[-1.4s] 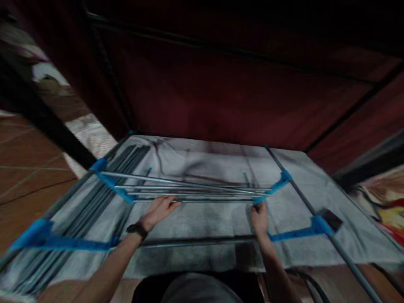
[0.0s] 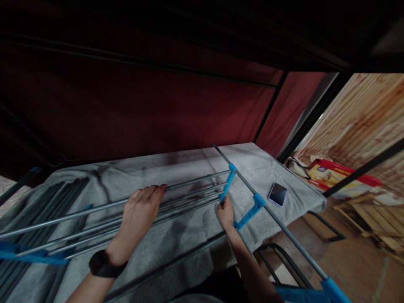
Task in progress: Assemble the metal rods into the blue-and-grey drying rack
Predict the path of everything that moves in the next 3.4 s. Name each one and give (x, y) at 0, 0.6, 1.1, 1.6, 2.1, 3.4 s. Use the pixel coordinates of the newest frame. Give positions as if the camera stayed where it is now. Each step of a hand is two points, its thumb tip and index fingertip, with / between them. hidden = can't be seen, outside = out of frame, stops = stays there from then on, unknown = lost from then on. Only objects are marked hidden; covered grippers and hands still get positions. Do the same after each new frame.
blue-and-grey drying rack frame: (177, 214) (177, 213) (177, 212) (178, 211) (178, 211) (165, 219)
right hand: (220, 207)/(223, 195) (228, 186)/(235, 173) (226, 185)/(230, 172) (226, 185)/(230, 172) (225, 185)/(230, 172) (223, 186)/(228, 174)

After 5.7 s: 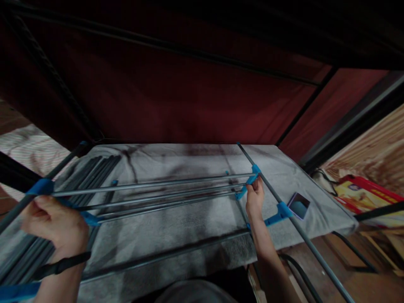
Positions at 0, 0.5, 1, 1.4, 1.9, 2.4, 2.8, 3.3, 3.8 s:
blue-and-grey drying rack frame: (183, 204) (183, 204) (168, 210) stops
right hand: (248, 185)/(251, 173) (241, 197)/(250, 187) (206, 201)/(197, 192) (196, 197)/(190, 191) (195, 197)/(190, 191) (196, 197)/(189, 190) (196, 197)/(190, 191) (196, 197)/(190, 192) (190, 197)/(194, 197)

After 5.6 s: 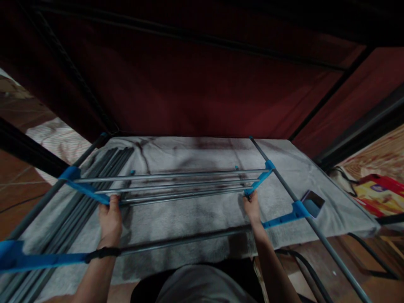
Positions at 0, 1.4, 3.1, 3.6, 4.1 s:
right hand: (244, 196)/(247, 190) (245, 201)/(251, 193) (201, 196)/(200, 194) (201, 195)/(199, 195) (198, 196)/(196, 192)

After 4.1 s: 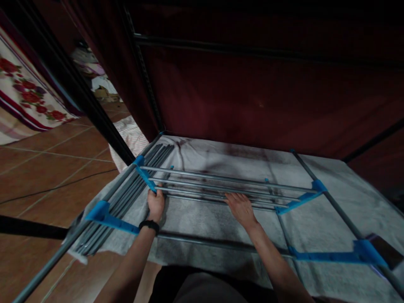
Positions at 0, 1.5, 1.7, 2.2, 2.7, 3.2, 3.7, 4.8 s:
blue-and-grey drying rack frame: (211, 202) (219, 201) (221, 202) (219, 202) (220, 201) (220, 202) (221, 202) (211, 203)
right hand: (226, 201)/(224, 197) (281, 224)/(283, 212) (277, 221)/(278, 211) (278, 219)/(277, 211) (278, 219)/(277, 211) (277, 218)/(277, 213) stops

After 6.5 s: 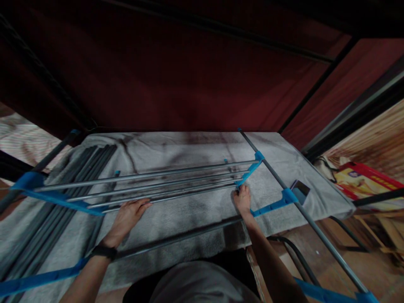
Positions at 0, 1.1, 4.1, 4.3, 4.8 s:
left hand: (149, 205)/(150, 204) (105, 211)/(102, 213) (97, 196)/(95, 195) (97, 197)/(98, 197) (97, 197)/(99, 195)
right hand: (237, 193)/(238, 189) (238, 189)/(238, 188) (241, 181)/(246, 172) (241, 182)/(244, 172) (239, 182)/(242, 174)

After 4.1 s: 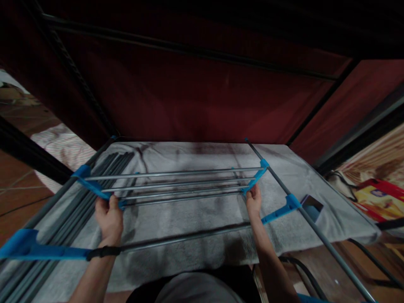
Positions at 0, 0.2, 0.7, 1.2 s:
left hand: (115, 196)/(113, 196) (115, 198)/(115, 198) (114, 197)/(116, 196) (106, 193)/(91, 187)

